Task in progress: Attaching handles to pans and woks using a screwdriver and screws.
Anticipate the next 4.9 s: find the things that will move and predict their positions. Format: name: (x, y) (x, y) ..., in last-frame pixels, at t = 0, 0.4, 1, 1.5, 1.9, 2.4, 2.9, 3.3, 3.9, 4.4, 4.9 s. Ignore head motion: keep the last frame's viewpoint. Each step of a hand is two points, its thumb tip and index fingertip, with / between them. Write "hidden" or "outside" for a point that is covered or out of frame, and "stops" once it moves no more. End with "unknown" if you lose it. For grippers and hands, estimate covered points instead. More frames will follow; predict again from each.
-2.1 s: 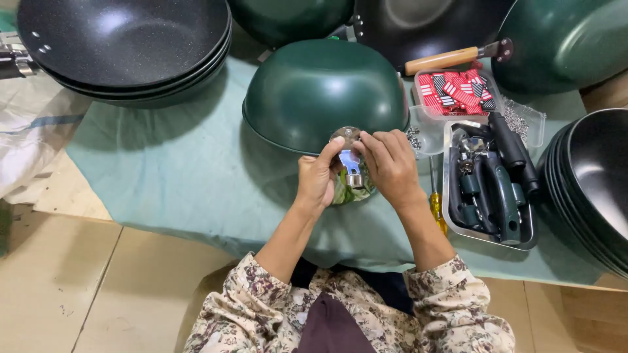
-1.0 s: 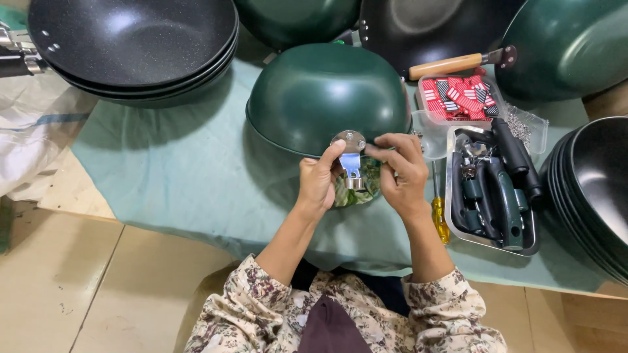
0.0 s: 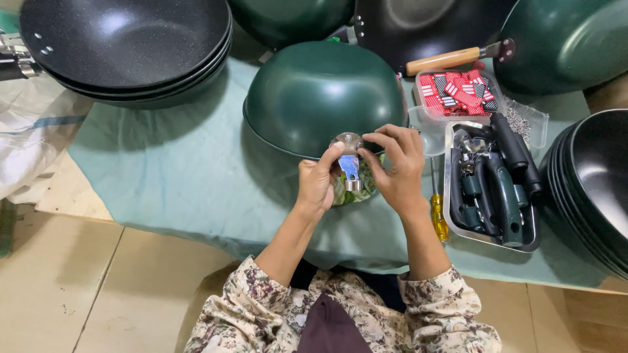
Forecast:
shiny metal handle bracket: (348, 160) (348, 162) (348, 174) (354, 170) (353, 161) (350, 165) (350, 164) (350, 165) (348, 166) (351, 167) (353, 168)
left hand: (346, 146)/(342, 143) (348, 147)/(343, 143) (341, 166)/(339, 160) (335, 164)/(333, 164) (336, 151)/(333, 145) (334, 153)/(332, 149) (333, 153)/(329, 147) (333, 152)/(329, 147) (333, 153)/(329, 156) (333, 157)/(327, 168) (335, 159)/(329, 170)
right hand: (361, 145)/(365, 137) (361, 148)/(367, 142) (400, 206)/(403, 203) (392, 195)/(390, 191) (344, 165)/(347, 143) (341, 166)/(342, 142) (362, 210)/(362, 184) (349, 175)/(348, 146) (353, 174)/(350, 142) (405, 185)/(401, 172) (398, 189)/(400, 186)

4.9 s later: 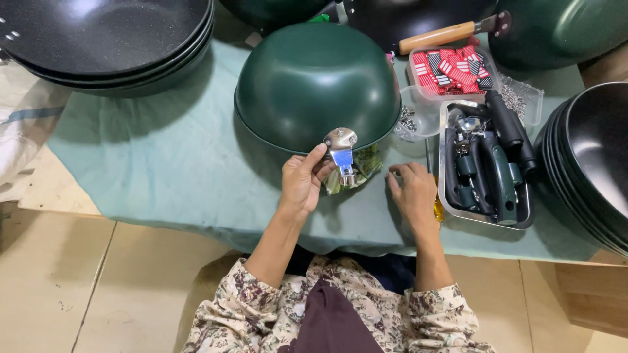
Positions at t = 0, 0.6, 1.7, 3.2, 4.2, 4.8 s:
small metal nut: (390, 172) hidden hidden (331, 147) hidden hidden
left hand: (324, 146)/(319, 157) (326, 146)/(330, 148) (329, 149)/(332, 153) (332, 150)/(336, 153) (329, 150)/(326, 154) (331, 149)/(327, 155)
right hand: (389, 174)/(391, 171) (330, 144)/(331, 141) (339, 144)/(342, 142) (332, 144)/(341, 144) (328, 145)/(337, 144) (338, 140)/(341, 141)

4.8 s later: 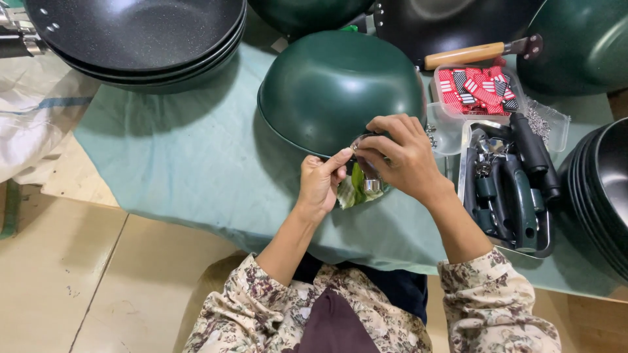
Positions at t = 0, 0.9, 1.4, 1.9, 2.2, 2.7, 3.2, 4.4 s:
small metal nut: hidden hidden (406, 165) (348, 149) (349, 149) (350, 149) stops
right hand: (359, 144)/(363, 144) (337, 194)/(335, 189) (409, 167)/(410, 159) (350, 146)/(353, 146) (350, 146)/(357, 147) (349, 145)/(354, 145) (354, 147)/(361, 150) (389, 147)/(368, 161)

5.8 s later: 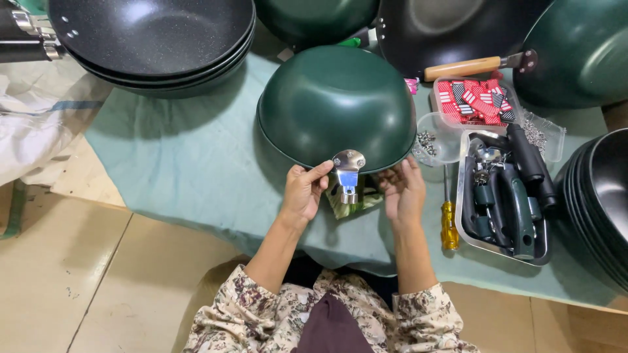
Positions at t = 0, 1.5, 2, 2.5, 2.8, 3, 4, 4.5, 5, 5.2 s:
green wok with speckled black interior: (337, 108) (366, 98) (349, 99) (347, 130) (351, 151) (352, 151) (346, 152) stops
shiny metal handle bracket: (348, 175) (276, 119) (233, 41) (265, 50) (279, 81) (278, 80) (269, 89) stops
yellow-handled screwdriver: (447, 207) (447, 207) (447, 207) (447, 207) (455, 212) (458, 214) (471, 223) (471, 233) (458, 194) (453, 178)
green leaf-patterned cloth: (354, 197) (375, 165) (436, 175) (440, 186) stops
small metal nut: (337, 162) (274, 112) hidden hidden hidden hidden hidden hidden hidden hidden
left hand: (331, 164)/(326, 167) (266, 115)/(263, 88) (249, 115)/(253, 116) (264, 127)/(263, 130) (275, 140)/(272, 144) (275, 135)/(273, 144) (446, 239)/(459, 230) (441, 249)/(458, 237) (428, 237)/(446, 229) (337, 140)/(349, 133)
right hand: (405, 162)/(405, 157) (356, 189)/(343, 183) (386, 193)/(405, 184) (417, 182)/(415, 188) (430, 183)/(428, 191) (432, 182)/(431, 183) (452, 245)/(459, 238) (449, 256)/(461, 246) unknown

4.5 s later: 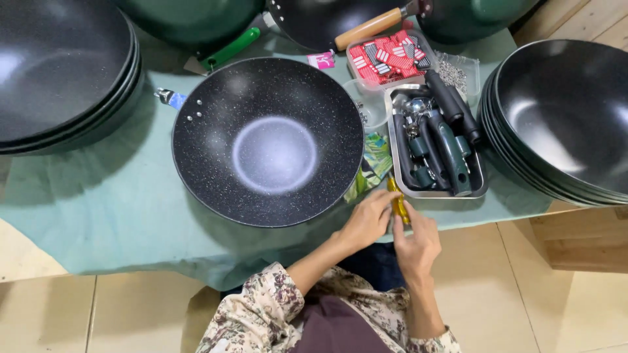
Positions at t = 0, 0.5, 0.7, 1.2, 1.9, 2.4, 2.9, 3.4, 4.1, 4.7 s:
green wok with speckled black interior: (268, 142) (268, 142) (268, 142) (291, 158) (288, 156) (285, 155) stops
yellow-handled screwdriver: (395, 193) (370, 162) (359, 150) (228, 110) (222, 106) (214, 93) (235, 93) (235, 92) (234, 93) (237, 87)
left hand: (390, 210)/(402, 194) (359, 209)/(374, 196) (247, 143)/(255, 132) (193, 105)/(198, 116) (194, 104)/(197, 118) (195, 102)/(200, 121) stops

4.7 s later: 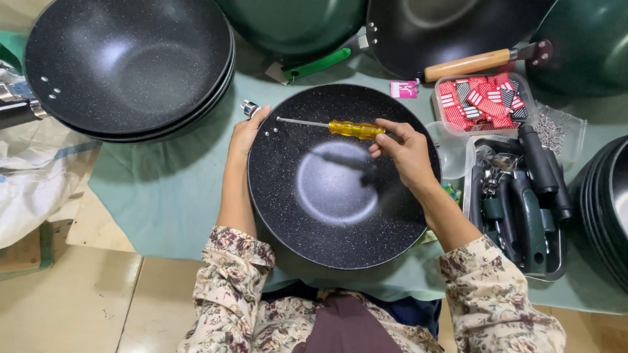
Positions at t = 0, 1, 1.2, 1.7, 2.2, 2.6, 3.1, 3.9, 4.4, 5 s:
left hand: (274, 111)/(272, 130) (272, 111)/(271, 129) (272, 112)/(271, 129) (272, 111)/(270, 124) (262, 129)/(266, 123) (264, 129)/(270, 126) (260, 134)/(267, 134) (262, 117)/(267, 123) (258, 117)/(244, 97) (268, 126)/(284, 96)
right hand: (378, 135)/(378, 120) (377, 135)/(378, 125) (375, 138)/(376, 127) (373, 135)/(373, 127) (375, 131)/(377, 121) (374, 132)/(376, 125) (373, 136)/(374, 122) (369, 132)/(371, 130) stops

